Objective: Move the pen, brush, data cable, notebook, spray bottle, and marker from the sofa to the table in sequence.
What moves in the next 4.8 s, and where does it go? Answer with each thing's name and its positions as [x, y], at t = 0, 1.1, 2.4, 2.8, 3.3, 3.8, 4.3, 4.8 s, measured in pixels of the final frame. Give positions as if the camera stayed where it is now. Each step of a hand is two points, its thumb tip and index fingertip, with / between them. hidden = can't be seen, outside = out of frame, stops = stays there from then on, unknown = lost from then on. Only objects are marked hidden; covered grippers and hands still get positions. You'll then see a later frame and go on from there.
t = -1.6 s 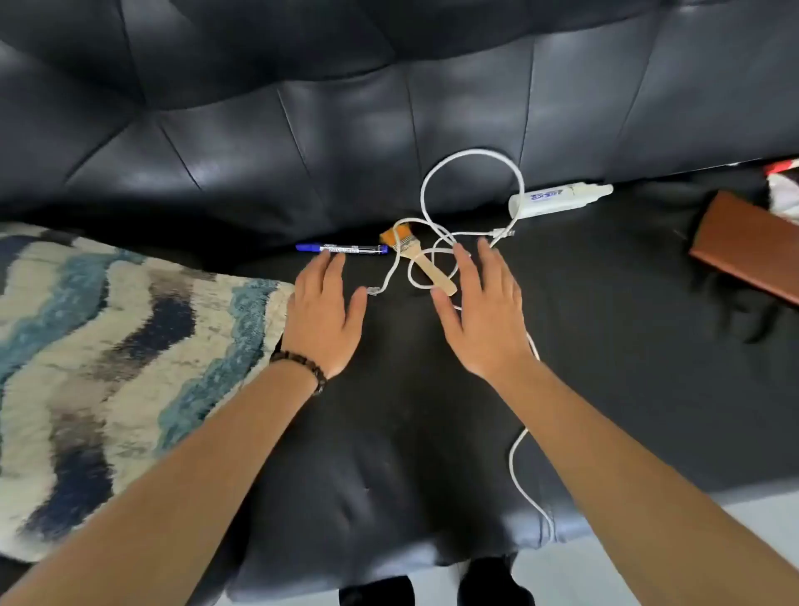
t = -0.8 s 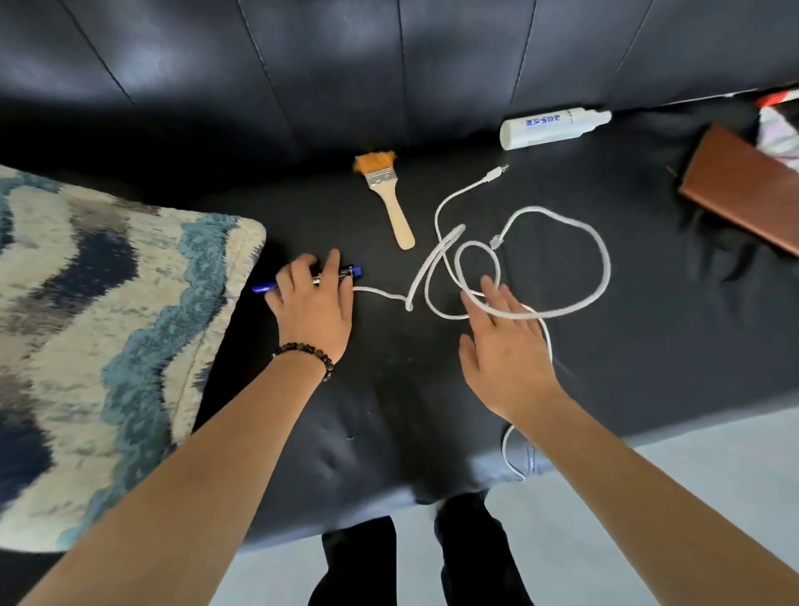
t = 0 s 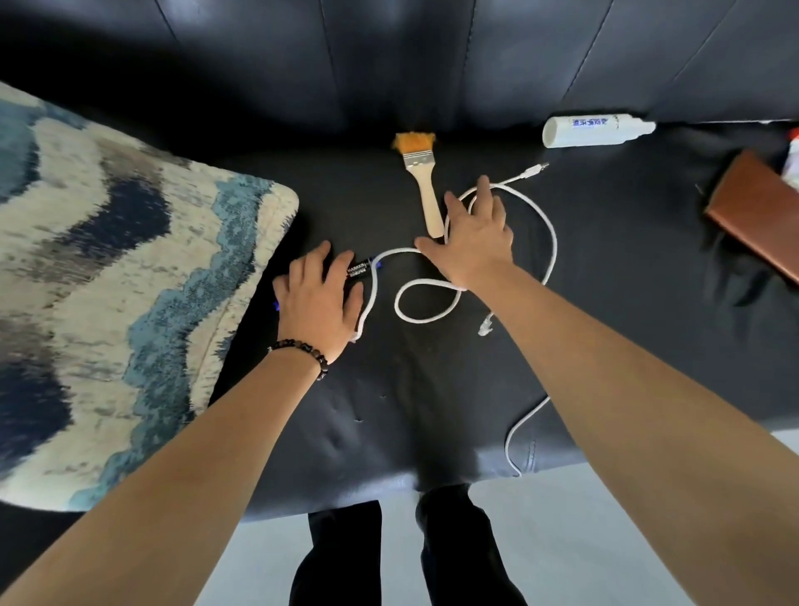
blue marker pen: [350, 272] [267, 345] hidden hidden hidden hidden hidden outside
wooden brush with orange bristles: [423, 181] [532, 241] hidden hidden hidden hidden outside outside
thick white network cable: [443, 275] [554, 434] stops
thin white data cable: [449, 237] [536, 406] stops
left hand: [354, 288]/[343, 260] [301, 360]/[276, 319] unknown
right hand: [417, 238]/[451, 193] [651, 314]/[596, 296] unknown

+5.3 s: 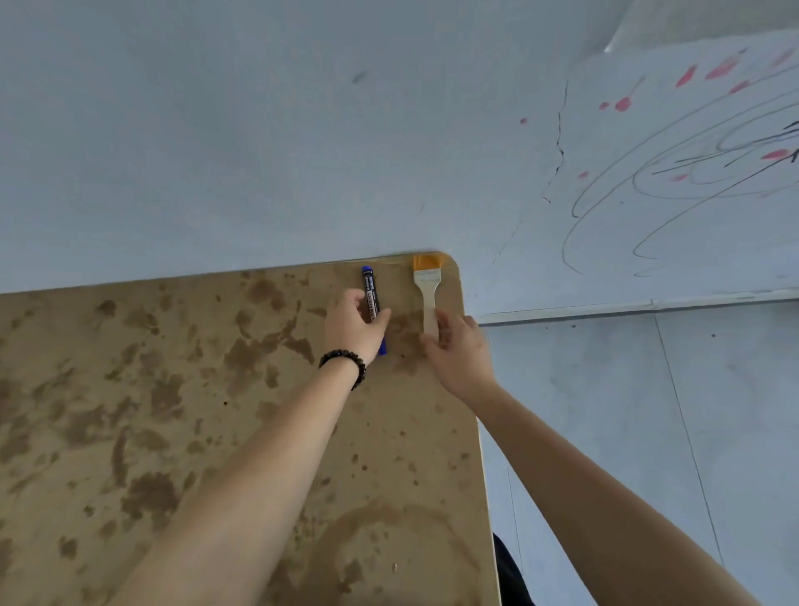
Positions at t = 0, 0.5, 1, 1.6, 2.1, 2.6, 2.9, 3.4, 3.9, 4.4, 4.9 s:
left hand: [386, 308]/[365, 295] [334, 338]/[325, 317] outside unknown
right hand: [427, 335]/[429, 316] [431, 343]/[437, 317] outside outside unknown

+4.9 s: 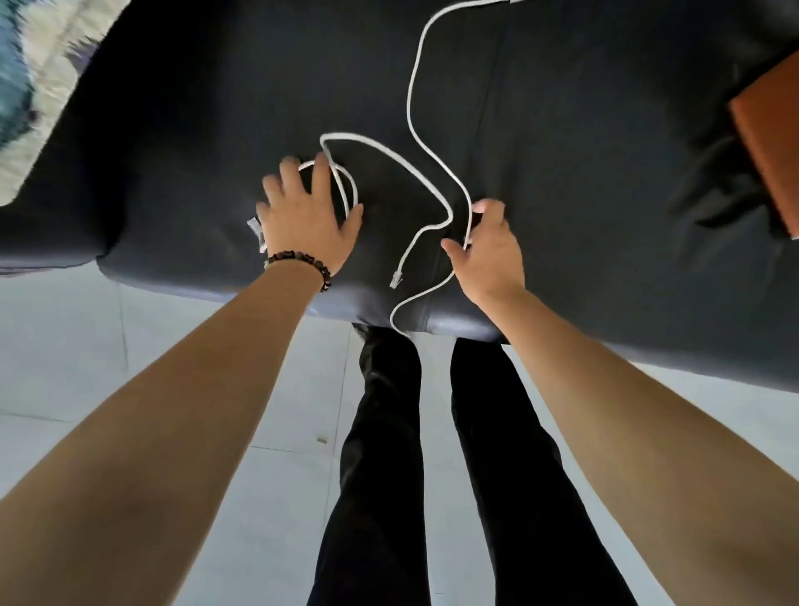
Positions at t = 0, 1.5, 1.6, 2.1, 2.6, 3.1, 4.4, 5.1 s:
thick white network cable: [340, 175] hidden hidden hidden outside outside outside outside
thin white data cable: [467, 200] hidden hidden outside outside outside outside outside

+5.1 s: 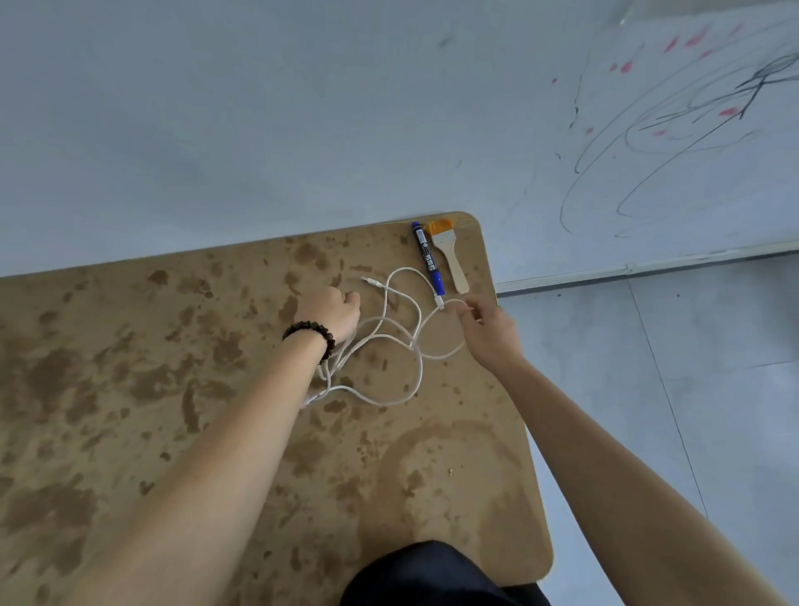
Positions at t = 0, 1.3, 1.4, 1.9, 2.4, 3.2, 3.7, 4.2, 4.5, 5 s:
thick white network cable: [368, 362] [345, 341] stops
thin white data cable: [437, 327] [417, 331] stops
left hand: [349, 290]/[343, 317] outside outside unknown
right hand: [460, 302]/[455, 304] outside outside unknown

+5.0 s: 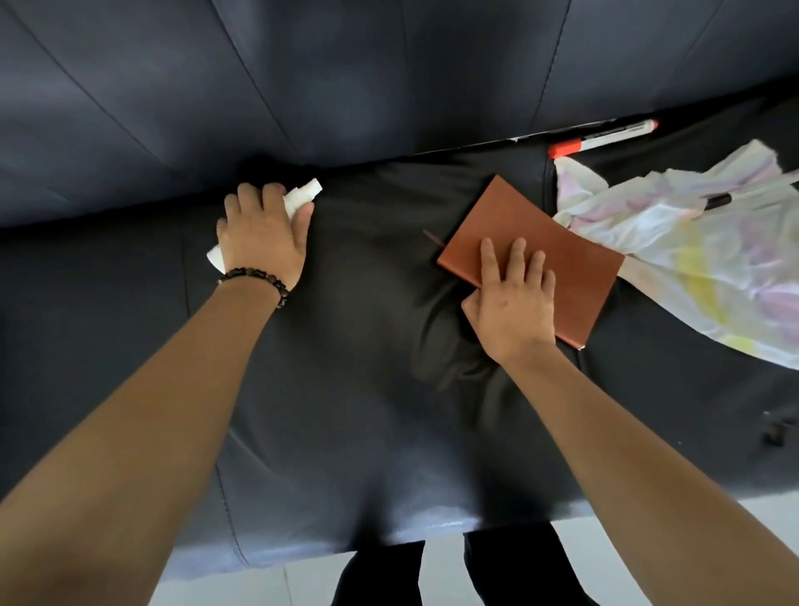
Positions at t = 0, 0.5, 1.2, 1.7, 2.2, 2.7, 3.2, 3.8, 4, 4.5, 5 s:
white spray bottle: [268, 221] [323, 349] hidden hidden hidden hidden hidden hidden hidden hidden hidden
brown leather notebook: [532, 260] [546, 346] hidden hidden hidden hidden hidden hidden hidden hidden hidden
left hand: [305, 205]/[271, 199] [338, 360]/[316, 338] unknown
right hand: [472, 290]/[493, 242] [531, 395]/[510, 326] unknown

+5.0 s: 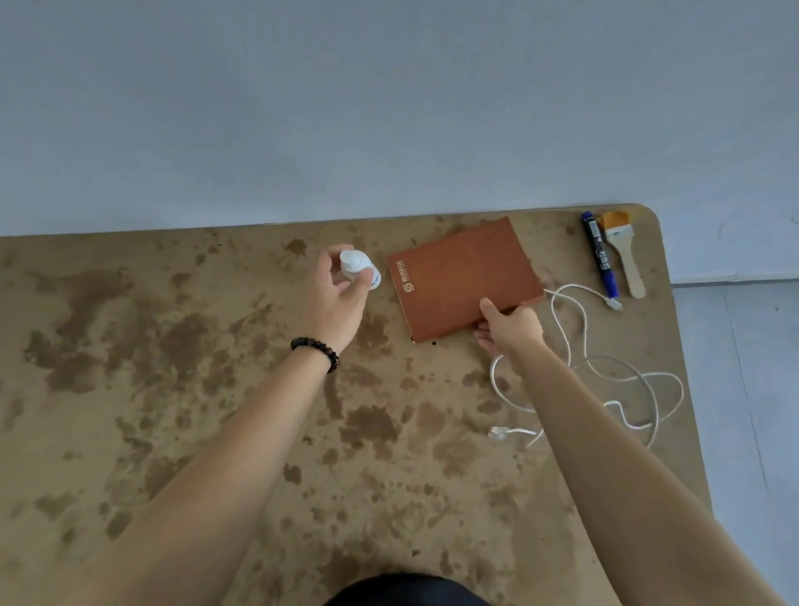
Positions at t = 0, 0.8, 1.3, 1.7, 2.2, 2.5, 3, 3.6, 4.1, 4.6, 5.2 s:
white spray bottle: [360, 269] [373, 279] [373, 279] hidden hidden hidden hidden hidden hidden hidden hidden
left hand: [366, 274]/[356, 257] [342, 592]/[284, 505] outside outside unknown
right hand: [481, 297]/[486, 317] [657, 518]/[641, 421] outside outside outside outside outside outside outside outside outside

